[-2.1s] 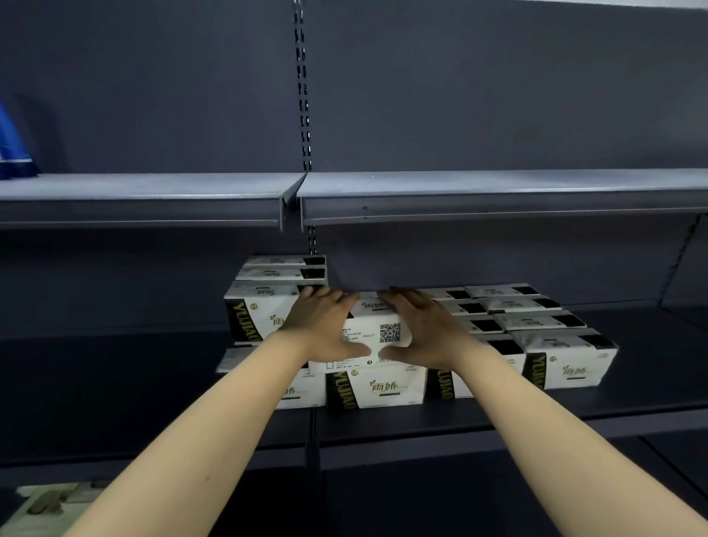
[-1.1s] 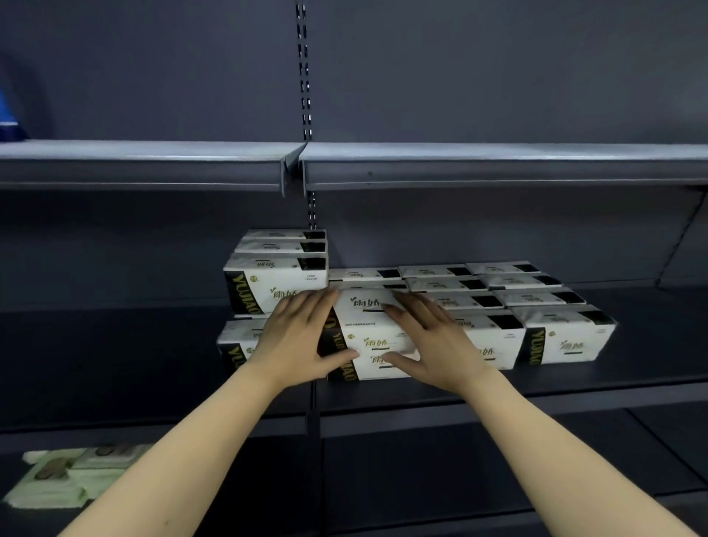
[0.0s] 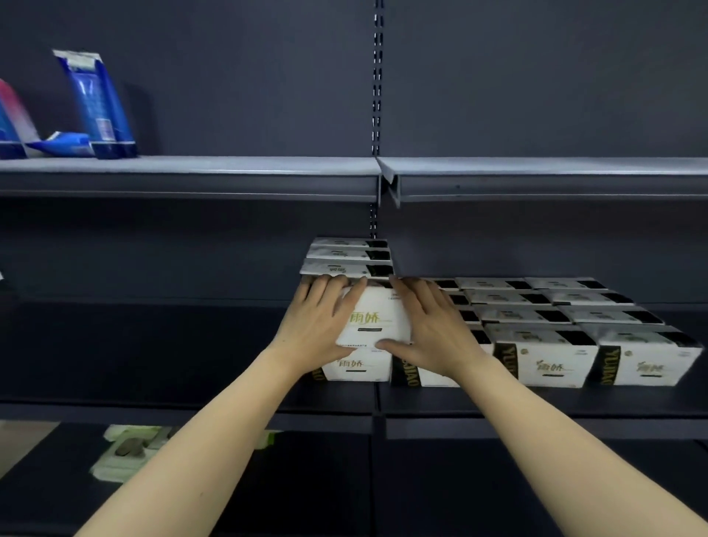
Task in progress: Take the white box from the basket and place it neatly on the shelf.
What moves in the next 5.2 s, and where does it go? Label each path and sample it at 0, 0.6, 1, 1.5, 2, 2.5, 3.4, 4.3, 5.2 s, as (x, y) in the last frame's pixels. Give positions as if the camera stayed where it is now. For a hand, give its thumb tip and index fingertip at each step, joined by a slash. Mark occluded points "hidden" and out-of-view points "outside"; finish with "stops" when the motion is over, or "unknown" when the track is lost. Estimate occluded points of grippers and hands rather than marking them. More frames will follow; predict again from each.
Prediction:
white tissue box with black and gold stripe: (360, 314) (346, 310) (343, 307) stops
left hand: (353, 355)/(355, 276) (337, 351)/(338, 280) (343, 347)/(343, 282) (340, 351)/(338, 283) (347, 323)/(335, 264) (365, 421)/(364, 356) outside outside outside
right hand: (376, 340)/(396, 279) (359, 334)/(374, 283) (365, 330)/(379, 284) (366, 335)/(381, 285) (393, 368)/(405, 311) (396, 424)/(410, 369) outside outside outside

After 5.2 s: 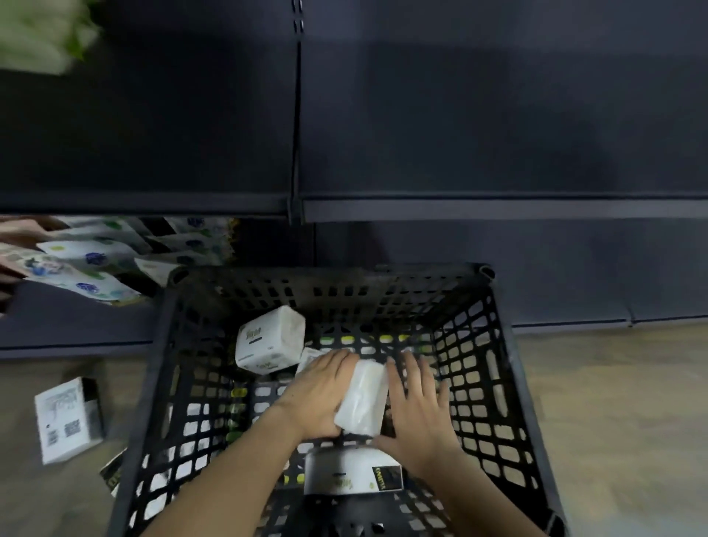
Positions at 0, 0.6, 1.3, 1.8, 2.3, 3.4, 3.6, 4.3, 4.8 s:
white tissue box with black and gold stripe: (348, 393) (413, 377) hidden hidden hidden hidden hidden hidden hidden
left hand: (349, 429)/(360, 359) (431, 528)/(411, 291) unknown
right hand: (357, 454)/(397, 367) outside/(526, 327) unknown

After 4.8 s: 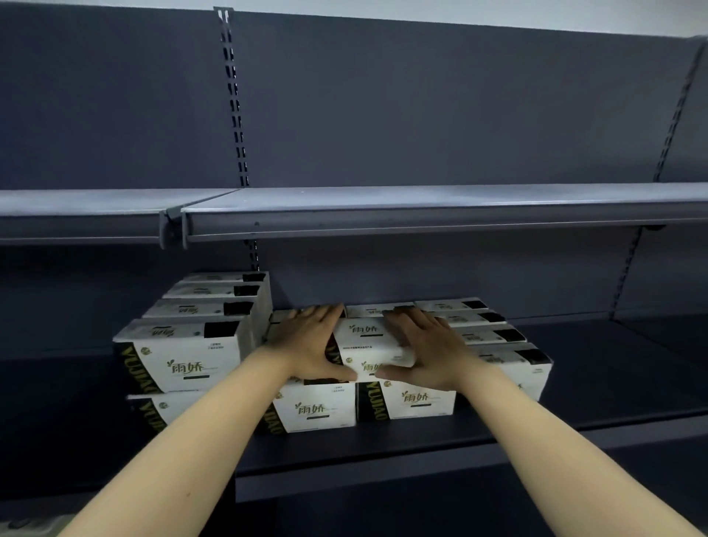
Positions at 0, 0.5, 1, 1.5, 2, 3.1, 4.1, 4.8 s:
white tissue box with black and gold stripe: (361, 348) (364, 348) (340, 305) (318, 301) (309, 300) (313, 291) stops
left hand: (359, 373)/(344, 295) (368, 376)/(362, 299) (338, 353)/(335, 280) (310, 330)/(317, 284) (295, 323)/(302, 286) (326, 314)/(320, 281) outside outside
right hand: (377, 370)/(383, 309) (373, 357)/(375, 297) (352, 324)/(364, 268) (333, 321)/(339, 277) (326, 314)/(329, 277) (336, 323)/(346, 294) outside outside

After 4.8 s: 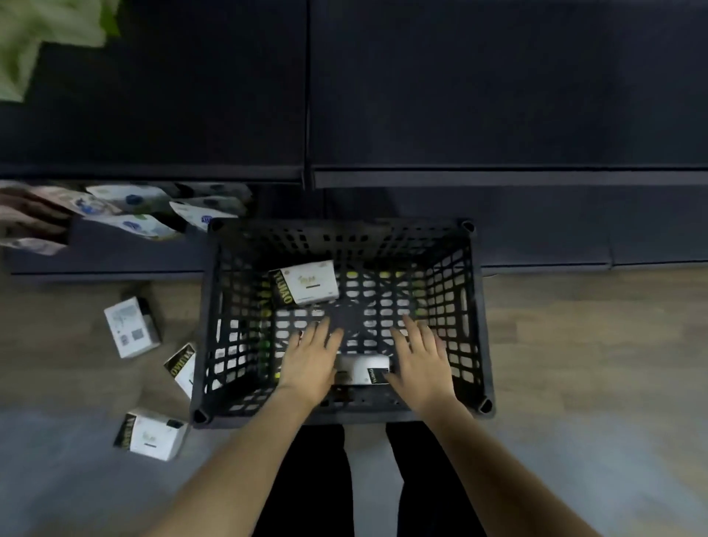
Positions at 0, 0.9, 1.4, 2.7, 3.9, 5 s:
white tissue box with black and gold stripe: (361, 370) (360, 368) (355, 356) (406, 127) hidden hidden
left hand: (332, 359)/(338, 318) (337, 380)/(349, 341) (337, 372)/(337, 339) (348, 138)/(340, 72) unknown
right hand: (386, 401)/(400, 347) (371, 366)/(368, 328) (372, 370)/(379, 323) (539, 213)/outside unknown

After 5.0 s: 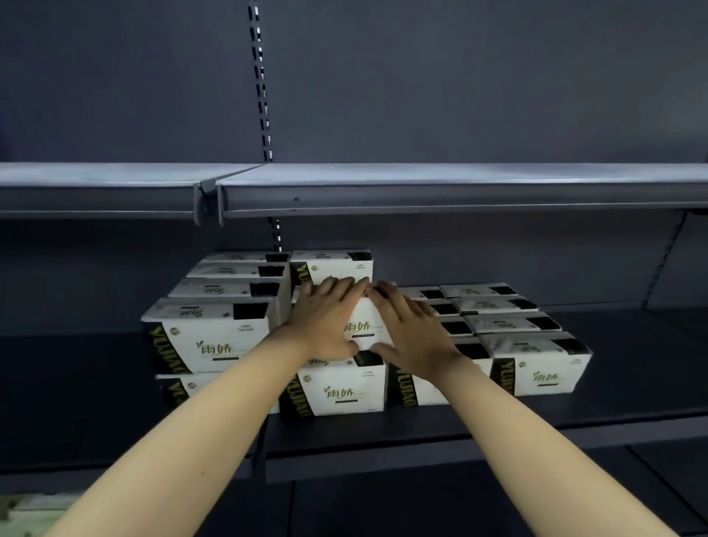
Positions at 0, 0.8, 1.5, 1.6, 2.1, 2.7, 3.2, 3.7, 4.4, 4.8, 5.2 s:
white tissue box with black and gold stripe: (350, 321) (337, 294) (335, 284) stops
left hand: (357, 341)/(367, 273) (336, 299)/(345, 256) (336, 292)/(342, 250) (346, 285)/(342, 246) (348, 353)/(337, 314) outside outside outside outside outside outside
right hand: (372, 351)/(371, 287) (367, 331)/(364, 280) (352, 299)/(355, 257) (352, 292)/(358, 253) (372, 390)/(385, 345) outside outside outside outside outside outside

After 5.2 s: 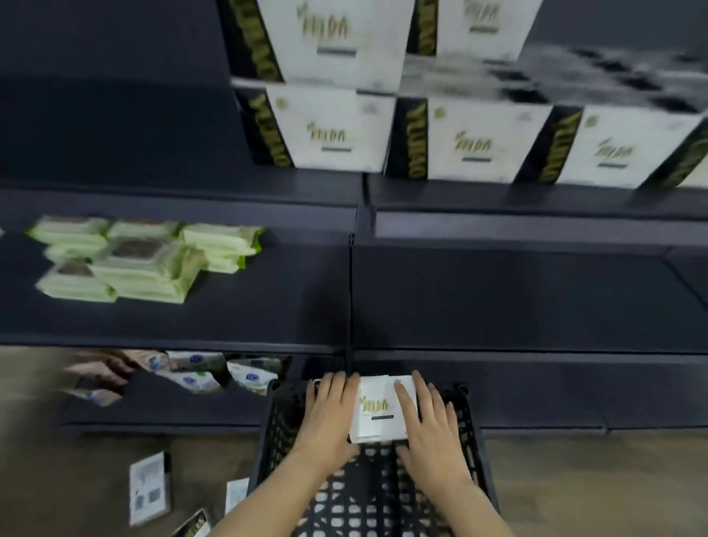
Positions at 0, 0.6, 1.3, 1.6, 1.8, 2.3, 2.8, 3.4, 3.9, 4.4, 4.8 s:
white tissue box with black and gold stripe: (371, 409) (466, 334) (573, 36) (554, 6) outside (503, 24) (487, 19) outside (490, 13) stops
left hand: (364, 430)/(357, 365) (433, 393)/(453, 296) (518, 144)/outside (518, 104)/outside (522, 88)/outside (485, 99)/outside (450, 68)/outside (477, 6)/outside (481, 140)/(517, 43) (346, 345)/(348, 271) (225, 454)/(219, 381)
right hand: (404, 482)/(400, 393) (510, 387)/(531, 304) (642, 146)/outside (624, 61)/outside (605, 24)/outside (536, 73)/outside (523, 62)/outside (520, 58)/outside (526, 138)/(556, 78) (429, 319)/(450, 274) (344, 423)/(359, 371)

